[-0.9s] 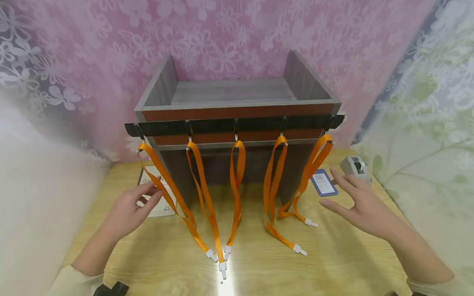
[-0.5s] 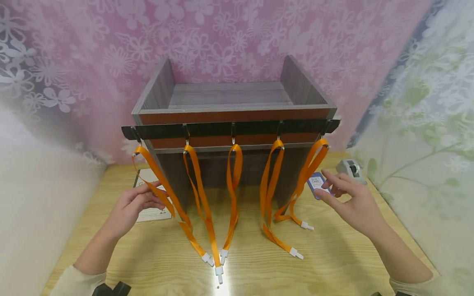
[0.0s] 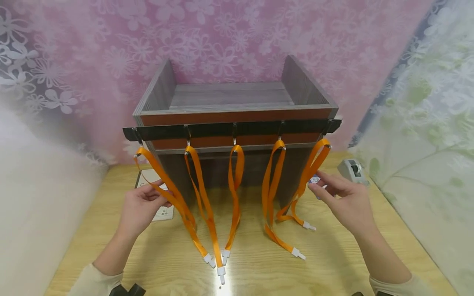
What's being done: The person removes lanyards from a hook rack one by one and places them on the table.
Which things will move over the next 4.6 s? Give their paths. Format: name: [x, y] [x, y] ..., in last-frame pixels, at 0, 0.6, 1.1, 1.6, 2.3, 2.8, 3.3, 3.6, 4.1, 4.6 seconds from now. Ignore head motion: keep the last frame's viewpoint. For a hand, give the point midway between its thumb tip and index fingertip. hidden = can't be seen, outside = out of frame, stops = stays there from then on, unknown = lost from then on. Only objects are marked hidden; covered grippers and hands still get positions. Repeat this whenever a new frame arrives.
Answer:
orange lanyard with white clip: [303, 182] [303, 181] [306, 178] [328, 181] [386, 195] [395, 199] [393, 206] [381, 215] [365, 224] [356, 226]
right hand: [316, 180] [309, 182] [311, 181] [340, 176] [410, 174] [421, 181] [412, 198] [402, 207] [383, 224] [373, 231]

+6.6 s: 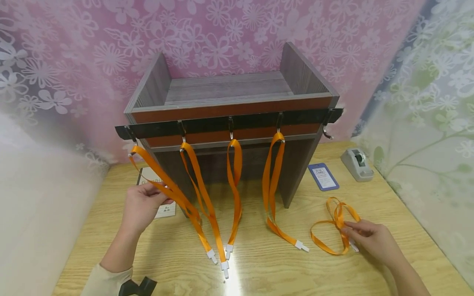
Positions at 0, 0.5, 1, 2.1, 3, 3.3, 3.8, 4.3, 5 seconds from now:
right hand: [348, 227] [354, 222] [355, 217] [346, 211] [334, 207] [331, 205] [320, 203] [304, 200] [287, 191]

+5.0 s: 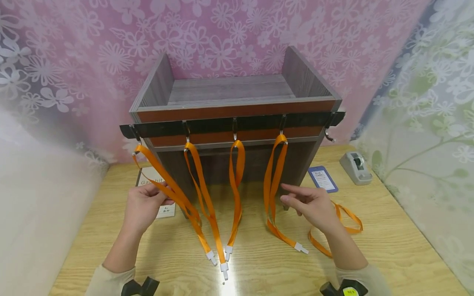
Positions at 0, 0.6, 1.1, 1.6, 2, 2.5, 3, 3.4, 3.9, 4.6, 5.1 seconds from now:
orange lanyard with white clip: [272, 192] [269, 190] [267, 188] [285, 175] [307, 170] [323, 202] [329, 203] [329, 203] [326, 215] [317, 226] [314, 227]
right hand: [287, 193] [274, 190] [273, 192] [288, 183] [306, 180] [328, 200] [337, 197] [339, 196] [338, 204] [324, 216] [314, 228]

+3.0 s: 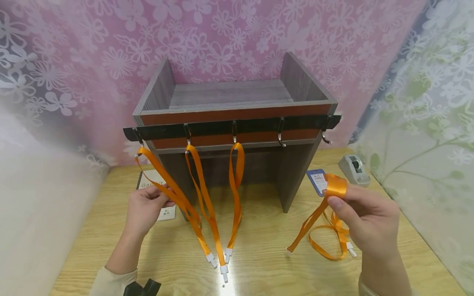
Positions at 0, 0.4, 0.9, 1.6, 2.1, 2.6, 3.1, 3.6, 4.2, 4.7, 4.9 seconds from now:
orange lanyard with white clip: [325, 202] [325, 202] [322, 214] [313, 225] [311, 226] [306, 230] [305, 232] [301, 234] [303, 239] [291, 235] [291, 235]
right hand: [334, 197] [336, 197] [335, 205] [322, 217] [313, 229] [307, 235] [306, 241] [305, 248] [302, 252] [303, 249] [302, 244]

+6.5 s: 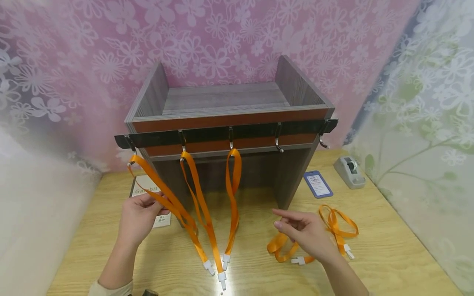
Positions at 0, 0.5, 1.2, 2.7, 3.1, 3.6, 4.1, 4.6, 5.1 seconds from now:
orange lanyard with white clip: [233, 201] [233, 201] [233, 201] [250, 193] [245, 218] [239, 228] [233, 240] [235, 248] [235, 253]
right hand: [279, 218] [262, 209] [240, 196] [249, 210] [249, 227] [248, 237] [244, 248] [248, 250] [246, 253]

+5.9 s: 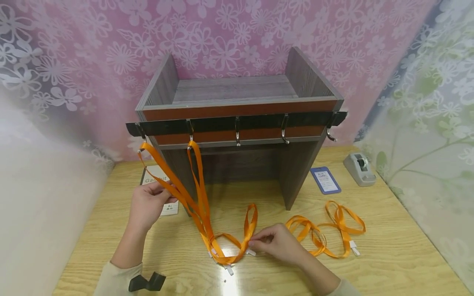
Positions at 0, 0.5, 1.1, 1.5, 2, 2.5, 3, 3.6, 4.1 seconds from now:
orange lanyard with white clip: [244, 245] [247, 255] stops
left hand: [180, 185] [181, 185] [181, 185] [181, 185] [182, 186] [182, 186] [182, 190] [175, 194] [173, 194]
right hand: [254, 244] [254, 234] [258, 220] [272, 204] [294, 191] [312, 184] [311, 176] [308, 171] [308, 170]

